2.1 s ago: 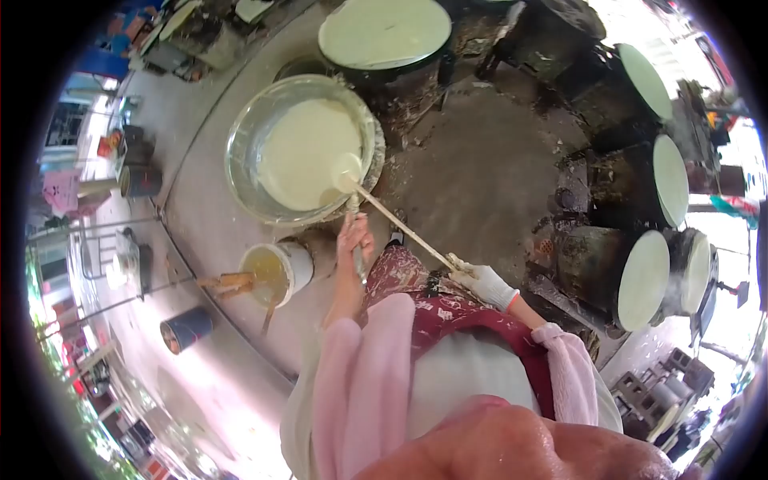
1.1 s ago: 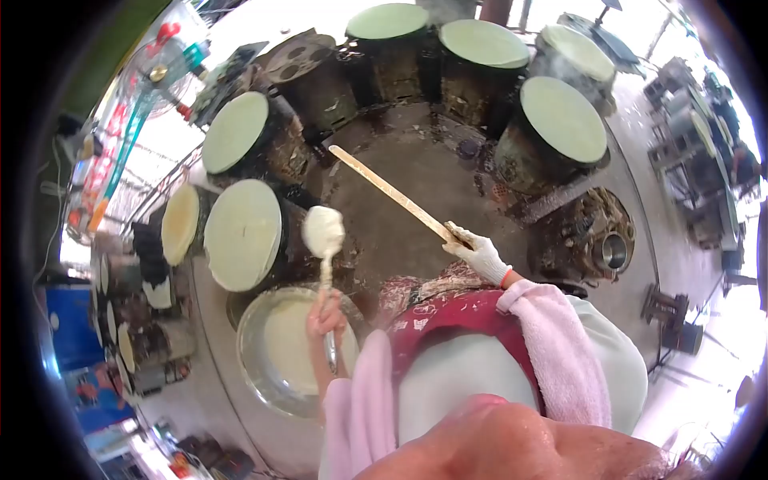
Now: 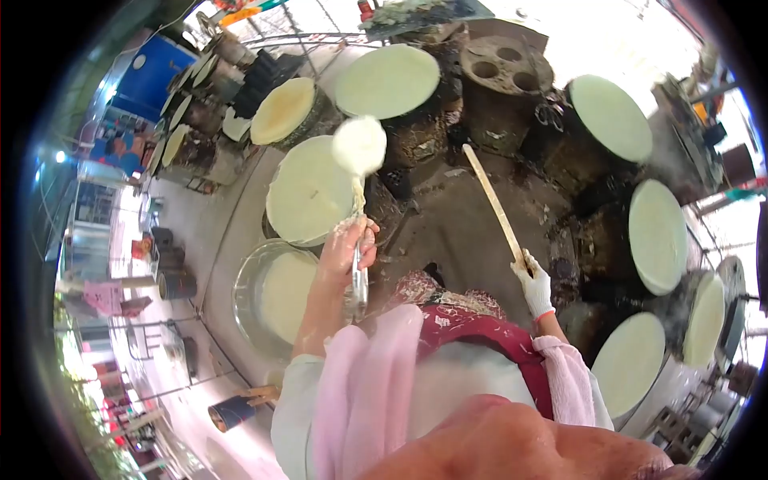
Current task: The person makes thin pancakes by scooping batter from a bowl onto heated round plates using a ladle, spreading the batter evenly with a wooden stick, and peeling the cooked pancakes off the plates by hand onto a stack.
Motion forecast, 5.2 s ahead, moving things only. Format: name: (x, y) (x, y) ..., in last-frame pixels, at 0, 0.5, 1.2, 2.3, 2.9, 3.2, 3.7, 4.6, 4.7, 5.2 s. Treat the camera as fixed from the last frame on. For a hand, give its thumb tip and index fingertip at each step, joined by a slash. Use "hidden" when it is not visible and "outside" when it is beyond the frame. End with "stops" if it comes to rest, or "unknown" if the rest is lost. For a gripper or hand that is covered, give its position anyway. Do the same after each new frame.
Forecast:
metal ladle: (359, 198) (338, 106) (332, 87) (273, 139) (245, 155) (247, 144) (320, 53) (323, 47) (312, 50) (315, 87)
long flat wooden stick: (497, 209) (453, 99) (382, 35) hidden (269, 124) (271, 131) (373, 38) (396, 56) (393, 50) (393, 62)
thin round pancake: (386, 82) (386, 82) (384, 85) (313, 44) (280, 107) stops
left hand: (363, 214)/(375, 229) (328, 118)/(342, 122) (326, 93)/(337, 93) (270, 146)/(283, 139) (245, 162)/(256, 156) (248, 150)/(260, 145) (322, 55)/(338, 60) (337, 61)/(328, 60) (328, 63)/(319, 62) (330, 95)/(334, 99)
right hand: (516, 265)/(525, 253) (466, 137)/(478, 131) (409, 50)/(409, 42) (276, 24)/(271, 22) (282, 105)/(274, 106) (286, 114)/(280, 114) (402, 52)/(407, 43) (417, 72)/(422, 74) (417, 63)/(423, 60) (408, 71)/(413, 75)

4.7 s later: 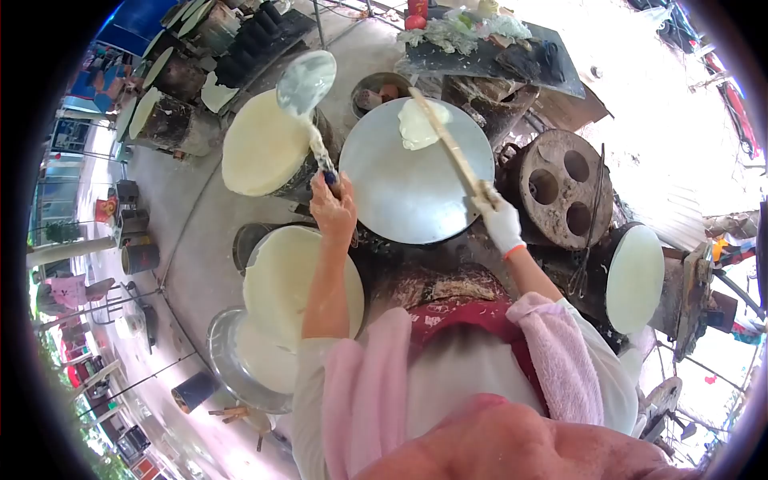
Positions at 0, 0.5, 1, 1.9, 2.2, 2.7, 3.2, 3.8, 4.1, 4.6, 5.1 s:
metal ladle: (316, 134) (314, 207) (309, 243) (332, 266) (338, 279) (344, 225) (400, 260) (322, 285) (327, 292) (375, 296) (393, 295)
long flat wooden stick: (450, 146) (441, 166) (419, 165) (417, 130) (434, 171) (436, 147) (458, 205) (400, 219) (417, 232) (466, 233) (476, 171)
left hand: (342, 176)/(327, 171) (338, 239)/(343, 241) (333, 266)/(340, 265) (362, 292)/(356, 295) (365, 303)/(360, 305) (364, 251)/(358, 258) (404, 308)/(394, 299) (345, 332)/(343, 323) (351, 335)/(351, 329) (400, 326)/(404, 321) (423, 323)/(423, 319)
right hand: (478, 198)/(486, 184) (461, 204)/(462, 197) (466, 192)/(461, 188) (478, 143)/(462, 133) (486, 156)/(472, 151) (493, 145)/(477, 135) (517, 202)/(499, 191) (414, 257)/(419, 254) (430, 263)/(436, 266) (487, 251)/(495, 249) (511, 198)/(516, 198)

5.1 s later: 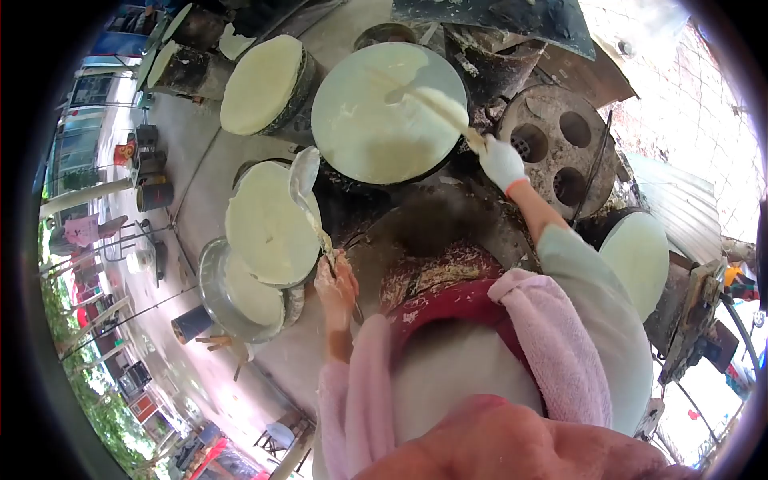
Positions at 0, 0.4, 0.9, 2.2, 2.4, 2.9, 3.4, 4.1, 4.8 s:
metal ladle: (314, 223) (328, 215) (334, 203) (362, 79) (362, 104) (346, 138) (296, 144) (526, 331) (604, 401)
long flat wooden stick: (442, 114) (429, 94) (407, 75) (438, 132) (421, 146) (451, 126) (406, 149) (582, 365) (620, 403)
left hand: (340, 256)/(344, 253) (348, 250)/(355, 250) (354, 245)/(356, 243) (366, 88)/(369, 95) (367, 119)/(367, 125) (354, 145)/(353, 150) (285, 167)/(301, 166) (499, 325)/(501, 338) (596, 403)/(589, 409)
right hand: (478, 145)/(487, 147) (479, 128)/(486, 108) (455, 116)/(458, 93) (476, 183)/(480, 170) (431, 198)/(435, 190) (466, 186)/(471, 174) (422, 194)/(432, 181) (538, 387)/(550, 388) (594, 421)/(605, 421)

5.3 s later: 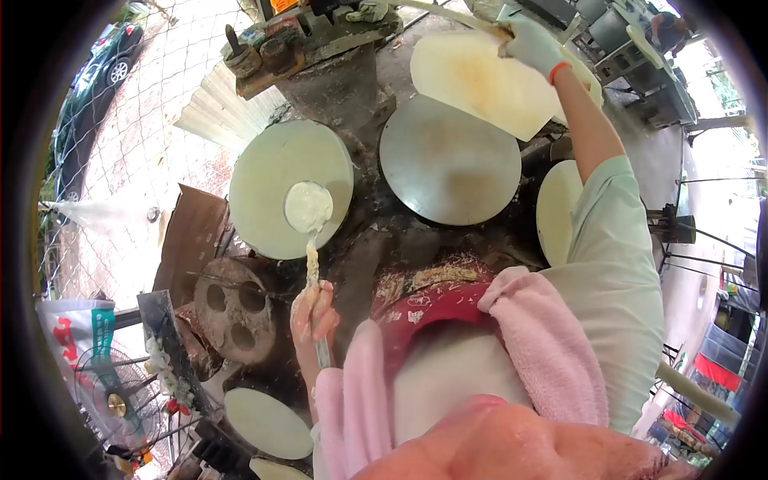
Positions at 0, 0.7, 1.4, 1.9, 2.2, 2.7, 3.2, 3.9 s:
metal ladle: (312, 258) (408, 255) (408, 430) outside (428, 465) (453, 460) outside (447, 460)
long flat wooden stick: (462, 18) (628, 98) (594, 94) (389, 430) (417, 439) (454, 433) (437, 456) (500, 342)
thin round pancake: (485, 82) (542, 77) (540, 91) stops
left hand: (308, 286)/(326, 286) (410, 295)/(416, 285) (423, 447)/(429, 435) outside/(453, 476) (438, 464)/(439, 463) (459, 460)/(460, 454) outside (446, 466)/(458, 461)
right hand: (502, 47)/(499, 25) (600, 100)/(604, 101) (560, 132)/(572, 124) (441, 415)/(424, 412) (451, 433)/(436, 429) (474, 421)/(465, 413) (482, 432)/(467, 430) (530, 366)/(530, 349)

